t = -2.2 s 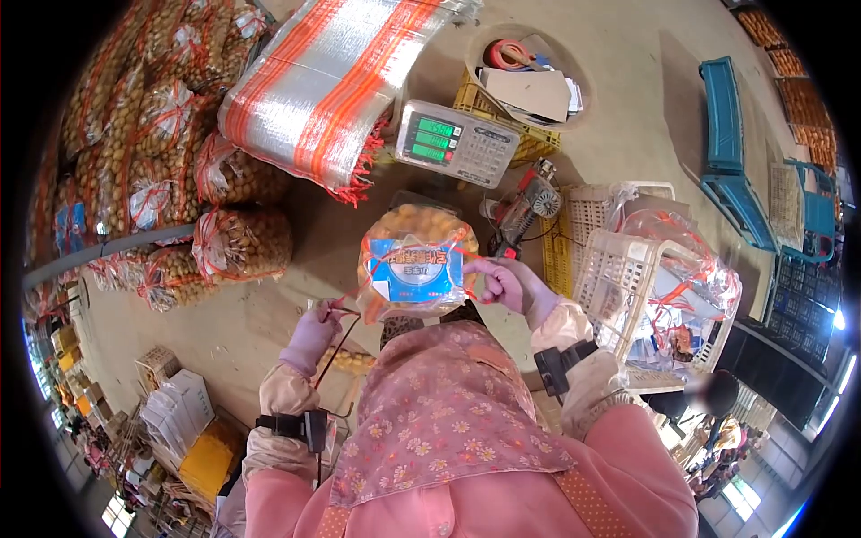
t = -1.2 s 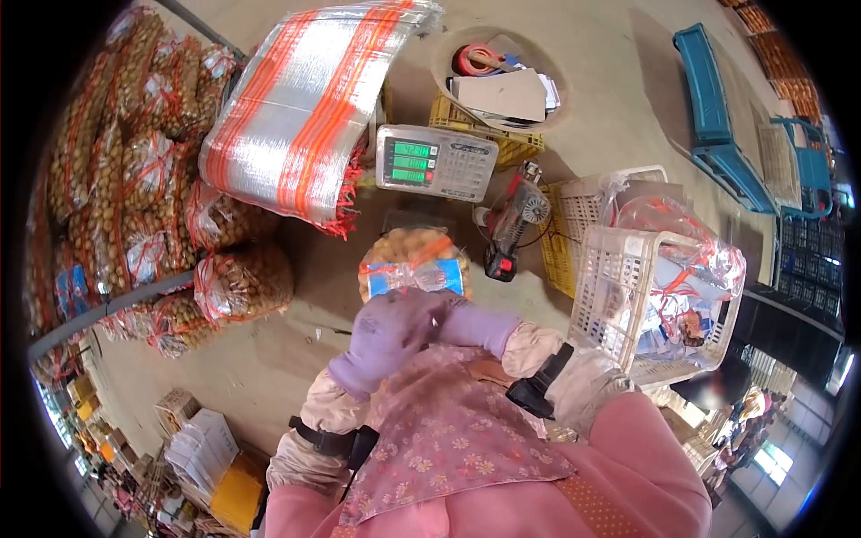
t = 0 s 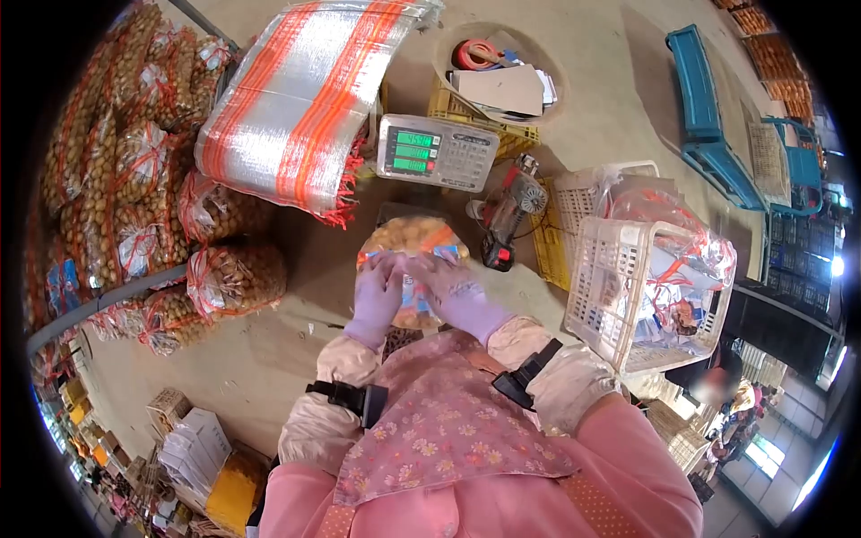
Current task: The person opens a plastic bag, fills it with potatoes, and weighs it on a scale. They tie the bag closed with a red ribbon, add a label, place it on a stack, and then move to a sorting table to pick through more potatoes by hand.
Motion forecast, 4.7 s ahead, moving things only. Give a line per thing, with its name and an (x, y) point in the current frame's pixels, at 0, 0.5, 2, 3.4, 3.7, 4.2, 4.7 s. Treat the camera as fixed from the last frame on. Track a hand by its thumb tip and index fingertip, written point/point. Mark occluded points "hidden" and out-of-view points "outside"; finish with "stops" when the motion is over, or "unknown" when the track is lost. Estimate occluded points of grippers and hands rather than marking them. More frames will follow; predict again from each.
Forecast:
left hand: (397, 270)/(400, 255) (357, 251)/(361, 255) (398, 253)/(407, 259) (412, 286)/(411, 277) (412, 279)/(410, 273) (412, 279)/(410, 279) (399, 281)/(401, 269)
right hand: (431, 285)/(415, 257) (464, 301)/(461, 307) (412, 292)/(408, 275) (422, 277)/(420, 245) (425, 272)/(423, 255) (415, 280)/(419, 271) (410, 282)/(413, 277)

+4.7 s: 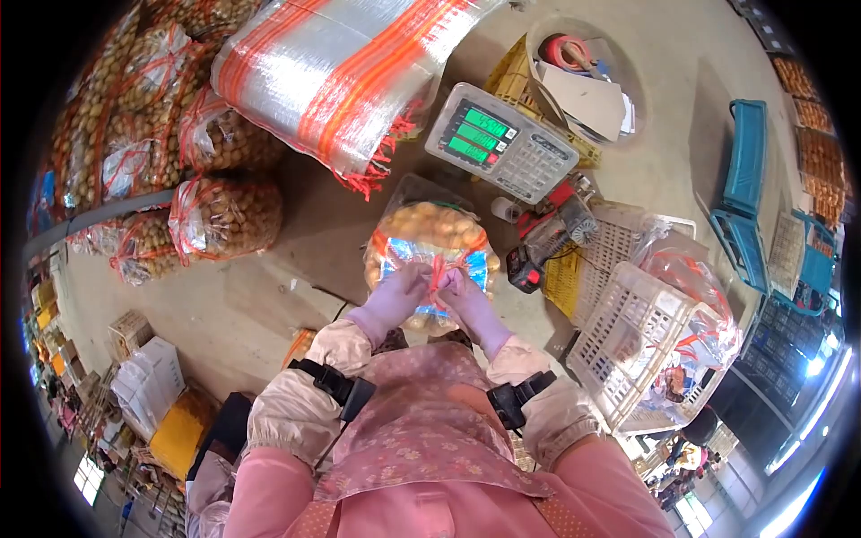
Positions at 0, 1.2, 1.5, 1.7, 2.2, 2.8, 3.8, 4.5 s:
bag of potatoes with blue label and red ties: (430, 260) (437, 264) (438, 258) (434, 248) (435, 242) (399, 276) (281, 170) (281, 170)
left hand: (423, 286)/(428, 272) (405, 268)/(411, 259) (389, 291)/(397, 278) (385, 271)/(388, 258) (388, 288)/(399, 294) (364, 392)/(376, 391) (200, 357)/(201, 349) (334, 470)/(327, 464)
right hand: (436, 290)/(439, 285) (478, 305)/(476, 307) (480, 314)/(470, 319) (442, 272)/(428, 278) (458, 296)/(455, 310) (336, 432)/(340, 426) (256, 268)/(263, 266) (433, 297)/(432, 295)

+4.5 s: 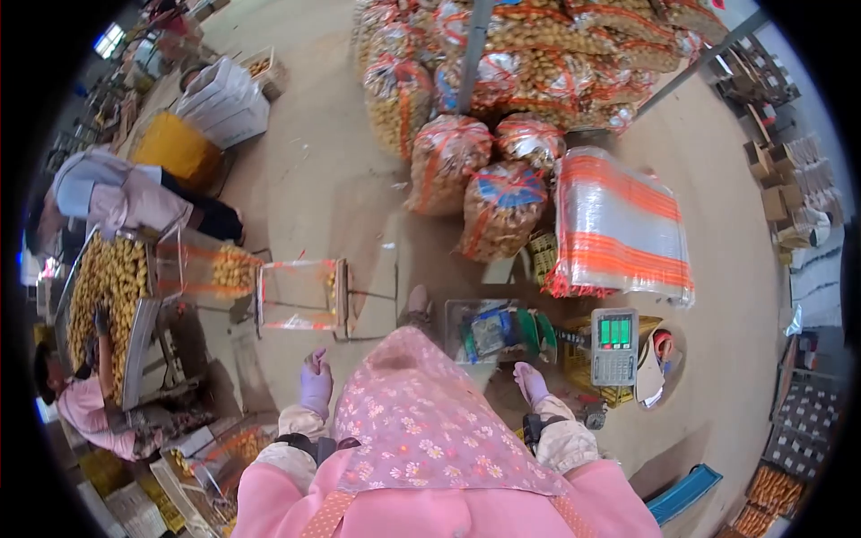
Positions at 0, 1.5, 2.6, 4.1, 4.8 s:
metal bag stand with nearly empty clear bag: (316, 296) (258, 261) (272, 156) (286, 160) (286, 160)
left hand: (323, 362)/(321, 352) (246, 453)/(247, 451) (172, 343)/(178, 346) (188, 309)/(192, 307) (199, 332)/(204, 332)
right hand: (517, 366)/(513, 365) (272, 220)/(268, 237) (278, 122)/(283, 112) (334, 329)/(345, 323) (340, 365)/(347, 367)

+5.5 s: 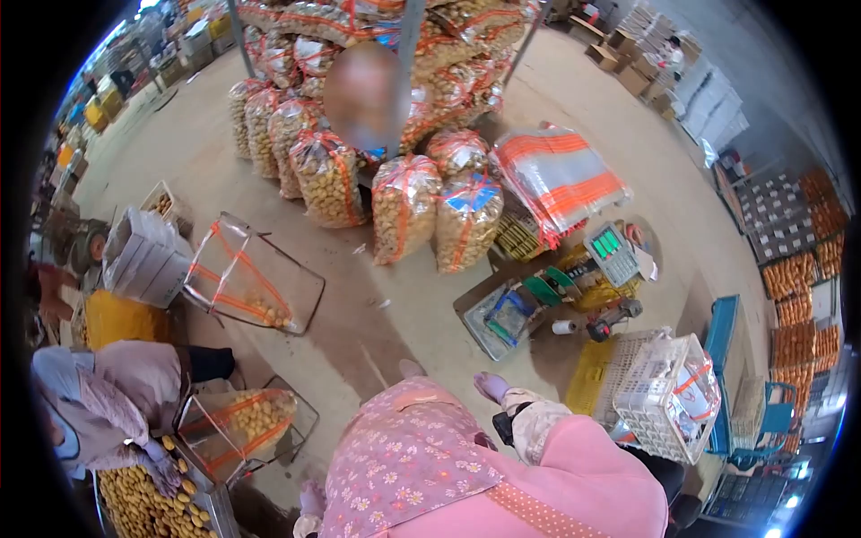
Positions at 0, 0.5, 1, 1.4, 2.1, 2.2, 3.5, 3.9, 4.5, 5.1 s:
left hand: (326, 480)/(325, 476) (329, 485)/(327, 483) (355, 502)/(355, 502) (349, 484)/(344, 482) (345, 493)/(343, 491) (345, 496)/(344, 493) (307, 456)/(309, 457) (324, 464)/(321, 458) (328, 472)/(325, 471) (323, 470)/(320, 469)
right hand: (474, 381)/(476, 383) (453, 343)/(458, 346) (434, 336)/(434, 335) (440, 337)/(443, 339) (440, 342)/(446, 347) (440, 349)/(446, 352) (452, 367)/(455, 366) (451, 364)/(452, 362) (442, 357)/(444, 357) (443, 362)/(445, 363)

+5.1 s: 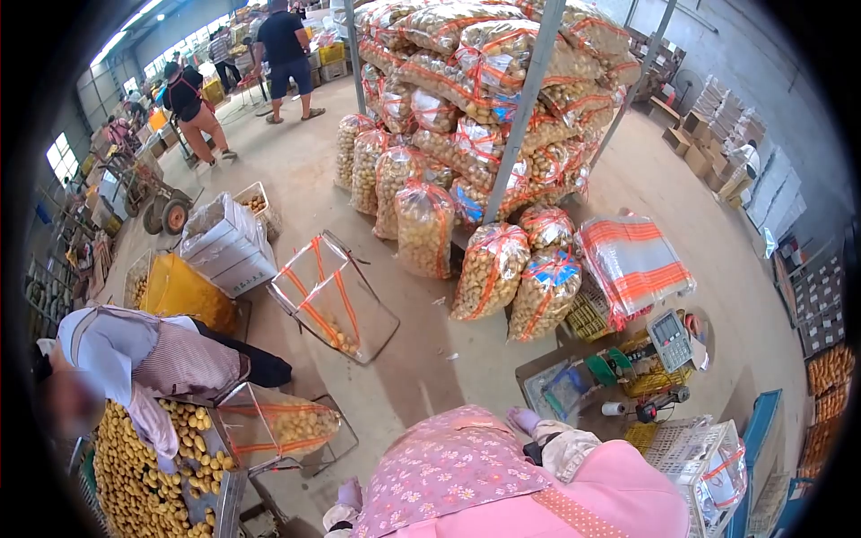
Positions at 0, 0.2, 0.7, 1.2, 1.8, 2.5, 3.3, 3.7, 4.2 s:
metal bag stand with nearly empty clear bag: (332, 299) (332, 299) (332, 299) (332, 299) (332, 299) (328, 300) (323, 307) (319, 314) (323, 317)
left hand: (358, 487)/(356, 486) (356, 487)/(355, 486) (351, 486)/(349, 483) (347, 485)/(347, 482) (328, 414)/(326, 416) (290, 312)/(292, 313) (285, 314)/(282, 314) (277, 326)/(284, 326) (378, 324)/(376, 326)
right hand: (505, 414)/(506, 416) (504, 416)/(505, 417) (495, 418)/(498, 419) (496, 410)/(497, 415) (543, 126)/(566, 114) (525, 390)/(522, 392) (498, 394)/(503, 389) (489, 358)/(492, 358) (569, 286)/(569, 288)

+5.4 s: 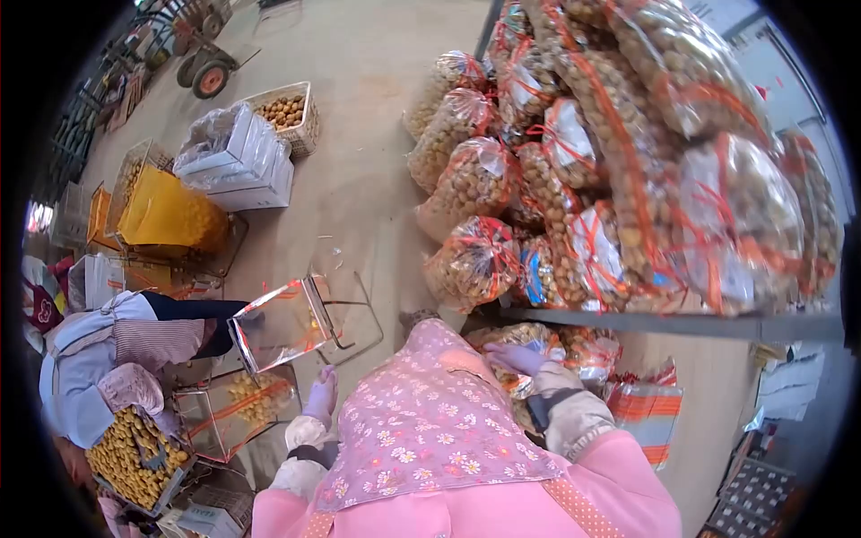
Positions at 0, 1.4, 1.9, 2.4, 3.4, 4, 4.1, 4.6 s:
left hand: (334, 375)/(331, 368) (312, 43)/(311, 46) unknown
right hand: (494, 347)/(488, 343) (423, 34)/(423, 42) unknown

